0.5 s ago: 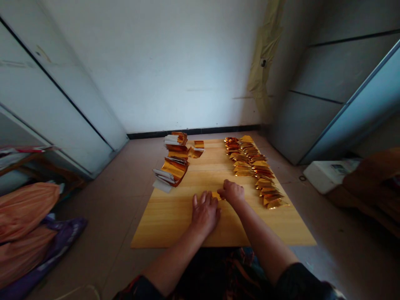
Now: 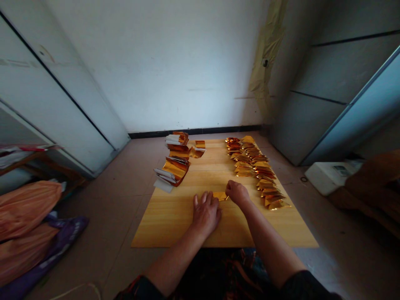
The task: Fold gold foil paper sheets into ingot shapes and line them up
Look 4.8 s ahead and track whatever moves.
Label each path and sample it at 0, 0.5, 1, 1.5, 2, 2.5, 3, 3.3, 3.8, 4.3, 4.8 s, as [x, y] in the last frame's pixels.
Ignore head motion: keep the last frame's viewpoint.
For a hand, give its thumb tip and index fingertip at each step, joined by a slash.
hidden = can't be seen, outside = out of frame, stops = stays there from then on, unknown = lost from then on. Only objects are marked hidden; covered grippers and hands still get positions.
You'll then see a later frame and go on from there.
folded gold foil ingot: [219, 196] [222, 198] [221, 198] [222, 198] [224, 196] [225, 194] [227, 193] stops
left hand: [219, 210]/[219, 201] [216, 200]/[216, 201] [216, 198]/[219, 194] [215, 199]/[219, 197] [216, 198]/[219, 199] [218, 196]/[220, 199] [221, 197]/[222, 199] [221, 197]/[224, 198] [219, 190]/[218, 185] [221, 189]/[222, 189] [219, 188]/[221, 190]
right hand: [230, 191]/[228, 190] [229, 197]/[227, 195] [230, 196]/[228, 196] [231, 200]/[227, 198] [230, 197]/[227, 197] [232, 194]/[229, 193] [234, 192]/[232, 190] [234, 191]/[232, 190] [236, 187]/[233, 189] stops

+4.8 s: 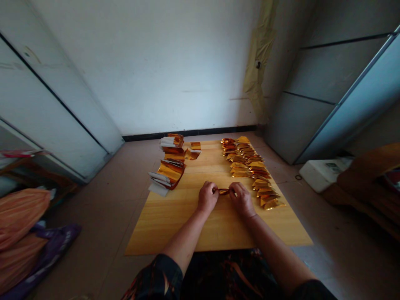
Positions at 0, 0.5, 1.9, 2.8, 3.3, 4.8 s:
folded gold foil ingot: [224, 192] [224, 191] [239, 182] [241, 177] stops
left hand: [215, 190]/[217, 192] [215, 190]/[217, 191] [230, 184]/[232, 186] [232, 179]/[232, 180] [233, 179]/[233, 178] [175, 178]/[176, 180]
right hand: [233, 189]/[229, 191] [233, 191]/[228, 191] [237, 204]/[233, 207] [236, 207]/[232, 209] stops

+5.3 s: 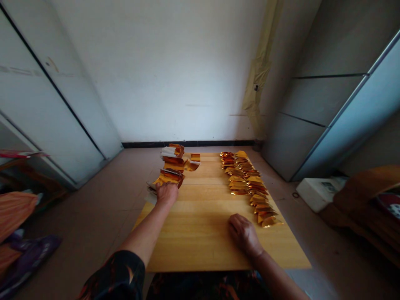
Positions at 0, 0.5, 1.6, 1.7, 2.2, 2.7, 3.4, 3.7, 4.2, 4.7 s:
gold foil sheet with white back: [165, 180] [165, 180] [183, 167] [194, 177] [209, 211] [206, 202] [213, 209] [208, 212] [205, 213] [202, 208]
right hand: [232, 223]/[230, 229] [232, 224]/[230, 229] [231, 223]/[230, 228] [232, 222]/[229, 226] [224, 231]/[218, 218] [209, 214]/[209, 217] [215, 216]/[210, 218] [222, 234]/[220, 231] [218, 224]/[213, 222] [211, 199]/[212, 202]

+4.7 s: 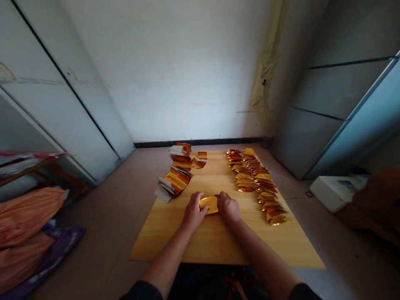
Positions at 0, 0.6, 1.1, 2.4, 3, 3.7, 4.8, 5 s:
gold foil sheet with white back: [209, 204] [212, 206] [211, 207] [214, 203] [215, 199] [216, 200] [216, 194] [216, 193]
left hand: [205, 205]/[205, 195] [204, 205]/[206, 197] [203, 209]/[205, 196] [208, 210]/[211, 206] [208, 207]/[212, 200] [205, 206]/[212, 199] [211, 196]/[213, 197] [210, 191]/[210, 194]
right hand: [219, 196]/[220, 199] [221, 198]/[220, 199] [219, 199]/[220, 199] [222, 197]/[222, 199] [214, 207]/[221, 197] [231, 202]/[225, 195] [223, 198]/[220, 200] [224, 192]/[221, 192]

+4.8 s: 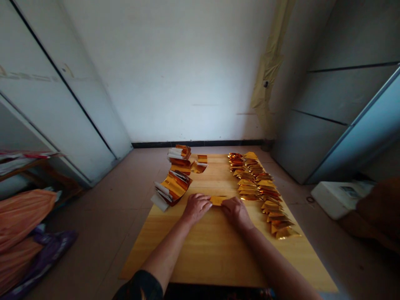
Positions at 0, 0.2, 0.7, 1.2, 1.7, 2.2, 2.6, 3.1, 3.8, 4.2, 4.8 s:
gold foil sheet with white back: [217, 201] [216, 200] [217, 200] [217, 206] [212, 207] [212, 206] [212, 206] [211, 206] [210, 202] [210, 202] [207, 198]
left hand: [211, 203]/[213, 204] [210, 198]/[210, 201] [211, 201]/[212, 202] [216, 204]/[218, 196] [213, 198]/[213, 202] [211, 197]/[209, 202] [211, 197]/[208, 203] [210, 197]/[205, 204] [207, 194]/[204, 201] [207, 193]/[203, 201] [203, 191]/[201, 198]
right hand: [224, 206]/[221, 208] [224, 199]/[222, 199] [227, 203]/[224, 199] [224, 209]/[221, 213] [224, 203]/[218, 203] [217, 196]/[220, 199] [217, 196]/[221, 200] [220, 195]/[222, 201] [216, 198]/[218, 205] [215, 200]/[218, 208] [213, 203]/[214, 209]

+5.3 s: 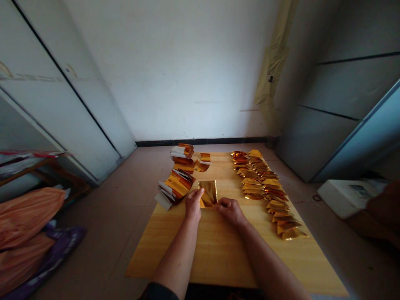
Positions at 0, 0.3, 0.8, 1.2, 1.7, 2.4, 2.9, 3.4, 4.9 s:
gold foil sheet with white back: [208, 194] [208, 194] [212, 199] [213, 200] [213, 204] [215, 212] [218, 206] [215, 206] [219, 204]
left hand: [203, 189]/[202, 194] [203, 189]/[202, 194] [210, 192]/[207, 198] [211, 193]/[208, 198] [212, 195]/[209, 200] [219, 201]/[214, 205] [208, 202]/[207, 203] [204, 201]/[209, 197] [218, 216]/[221, 206]
right hand: [216, 206]/[216, 209] [216, 206]/[219, 212] [222, 197]/[224, 202] [221, 199]/[223, 201] [223, 195]/[225, 198] [219, 196]/[219, 198] [225, 193]/[225, 197] [225, 197]/[224, 200] [225, 194]/[225, 196]

